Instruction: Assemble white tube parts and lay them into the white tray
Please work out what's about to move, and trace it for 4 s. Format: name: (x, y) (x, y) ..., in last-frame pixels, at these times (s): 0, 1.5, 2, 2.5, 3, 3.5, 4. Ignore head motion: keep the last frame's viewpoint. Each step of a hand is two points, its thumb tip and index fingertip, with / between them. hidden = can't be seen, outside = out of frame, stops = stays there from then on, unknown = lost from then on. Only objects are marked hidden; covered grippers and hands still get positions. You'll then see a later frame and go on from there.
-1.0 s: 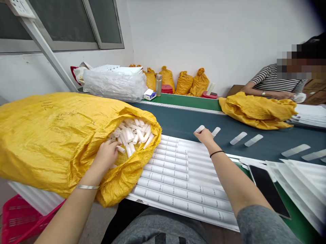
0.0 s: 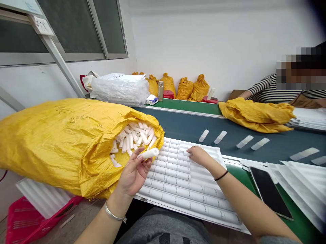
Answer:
white plastic tube: (149, 155) (168, 164) (196, 132) (220, 137) stops
white plastic tube: hidden hidden hidden (141, 143) (161, 163) (163, 174) (169, 175)
white printed tube sleeve: (187, 154) (176, 171) hidden hidden hidden hidden hidden
white printed tube sleeve: hidden hidden (223, 196) (226, 196) (212, 175) (181, 172) (181, 176)
left hand: (144, 156)/(142, 149) (162, 177)/(171, 166) (128, 153)/(132, 151) (138, 146)/(137, 141) (157, 171)/(159, 161) (159, 180)/(165, 169) (162, 182)/(170, 170)
right hand: (192, 155)/(188, 153) (176, 174)/(171, 171) (193, 138)/(195, 138) (231, 198)/(224, 196) (215, 181)/(209, 171) (187, 177)/(180, 168) (186, 181)/(181, 169)

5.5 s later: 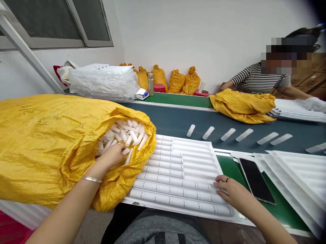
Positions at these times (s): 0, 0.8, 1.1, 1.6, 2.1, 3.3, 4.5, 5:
white plastic tube: (125, 151) (165, 174) (159, 177) (155, 176) (157, 177) (200, 133) stops
white plastic tube: hidden hidden hidden hidden hidden (139, 149) (150, 174) (178, 135)
white printed tube sleeve: hidden (195, 176) (178, 171) (175, 169) (170, 177) hidden hidden hidden
white printed tube sleeve: hidden hidden hidden hidden hidden (224, 196) (171, 169) hidden
left hand: (125, 151)/(127, 148) (157, 169)/(155, 162) (157, 178)/(156, 169) (151, 180)/(155, 170) (155, 185)/(160, 169) (146, 157)/(145, 147) (150, 180)/(155, 167) (127, 150)/(124, 138)

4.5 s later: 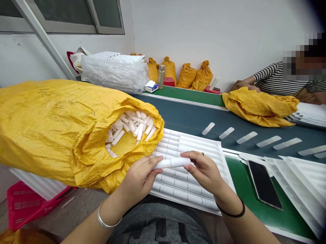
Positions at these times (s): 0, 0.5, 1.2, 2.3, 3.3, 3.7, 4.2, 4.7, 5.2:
white plastic tube: (164, 163) (189, 129) (221, 126) stops
white plastic tube: hidden hidden (138, 133) hidden (196, 120) (199, 119) stops
white plastic tube: hidden hidden hidden hidden hidden hidden (160, 138) (171, 152) (173, 156)
white printed tube sleeve: hidden hidden (207, 183) (182, 160) hidden hidden hidden hidden hidden
white printed tube sleeve: hidden hidden hidden hidden hidden hidden (199, 165) (184, 154) (186, 156)
left hand: (159, 170)/(165, 158) (136, 139)/(133, 128) (138, 138)/(138, 133) (162, 167)/(169, 155) (131, 130)/(137, 126) (135, 133)/(142, 132) (152, 142)/(155, 136) (162, 155)/(158, 148) (159, 164)/(163, 153)
right hand: (184, 165)/(181, 156) (185, 134)/(185, 131) (212, 186)/(209, 187) (187, 164)/(182, 155) (187, 126)/(188, 127) (192, 148)/(194, 149) (201, 170)/(200, 165) (190, 159)/(185, 150) (190, 158)/(184, 151)

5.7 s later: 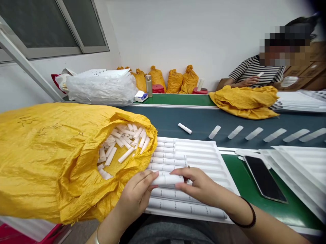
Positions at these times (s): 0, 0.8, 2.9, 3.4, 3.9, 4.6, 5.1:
white plastic tube: (184, 128) (184, 124) (227, 132) stops
white plastic tube: (162, 180) (208, 136) stops
white plastic tube: hidden hidden hidden hidden (129, 154) (183, 184) hidden
white printed tube sleeve: hidden hidden hidden hidden hidden (202, 176) (191, 167)
left hand: (154, 184)/(160, 171) (163, 181)/(160, 161) unknown
right hand: (176, 184)/(170, 178) (183, 126)/(185, 125) unknown

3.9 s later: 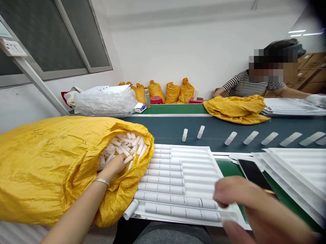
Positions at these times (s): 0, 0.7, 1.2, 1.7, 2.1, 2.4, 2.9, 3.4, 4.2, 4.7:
white plastic tube: (127, 160) (157, 169) (151, 175) (134, 170) (167, 153) (179, 136) (194, 139) stops
white plastic tube: hidden hidden hidden hidden hidden hidden (126, 157) (159, 174) (151, 177) (148, 176)
white printed tube sleeve: hidden (191, 176) (180, 168) (173, 172) hidden hidden hidden hidden hidden hidden
white printed tube sleeve: hidden hidden hidden hidden hidden (214, 217) (214, 218) (192, 176) (176, 174) (178, 173)
left hand: (125, 163)/(127, 161) (164, 171)/(151, 153) (161, 181)/(163, 172) (153, 182)/(158, 170) (137, 173)/(134, 157) (115, 158)/(115, 158) (127, 160)/(129, 155) (162, 181)/(166, 167) (158, 184)/(158, 165) (146, 183)/(147, 174)
right hand: (218, 208)/(213, 201) (195, 178)/(188, 171) (187, 172)/(180, 163) (176, 173)/(172, 169) (174, 155)/(174, 152) (180, 139)/(183, 139) (216, 219)/(207, 216) (191, 179)/(187, 169) (177, 180)/(172, 170) (178, 176)/(175, 167)

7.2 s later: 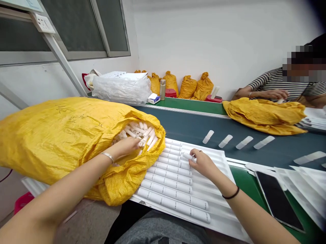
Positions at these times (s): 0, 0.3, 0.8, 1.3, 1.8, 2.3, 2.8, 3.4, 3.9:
white plastic tube: (142, 142) (164, 160) (156, 158) (154, 153) (201, 130) (202, 134) stops
white plastic tube: hidden hidden hidden hidden hidden (137, 147) (158, 162) (157, 167) (163, 172)
white printed tube sleeve: (189, 157) (178, 161) (183, 160) (180, 165) hidden hidden hidden hidden hidden
white printed tube sleeve: hidden hidden hidden hidden hidden (187, 164) (179, 163) (176, 167) (176, 171)
left hand: (142, 146)/(142, 142) (160, 166)/(164, 158) (156, 166)/(157, 154) (158, 171)/(160, 162) (128, 151)/(131, 148) (135, 149)/(138, 145) (156, 166)/(160, 157) (153, 172)/(157, 162) (156, 176)/(164, 166)
right hand: (191, 160)/(189, 156) (184, 162)/(179, 156) (187, 166)/(183, 156) (184, 170)/(180, 160) (196, 135)/(197, 133) (192, 159)/(191, 162) (183, 165)/(181, 159) (182, 171)/(178, 162) (180, 173)/(176, 168)

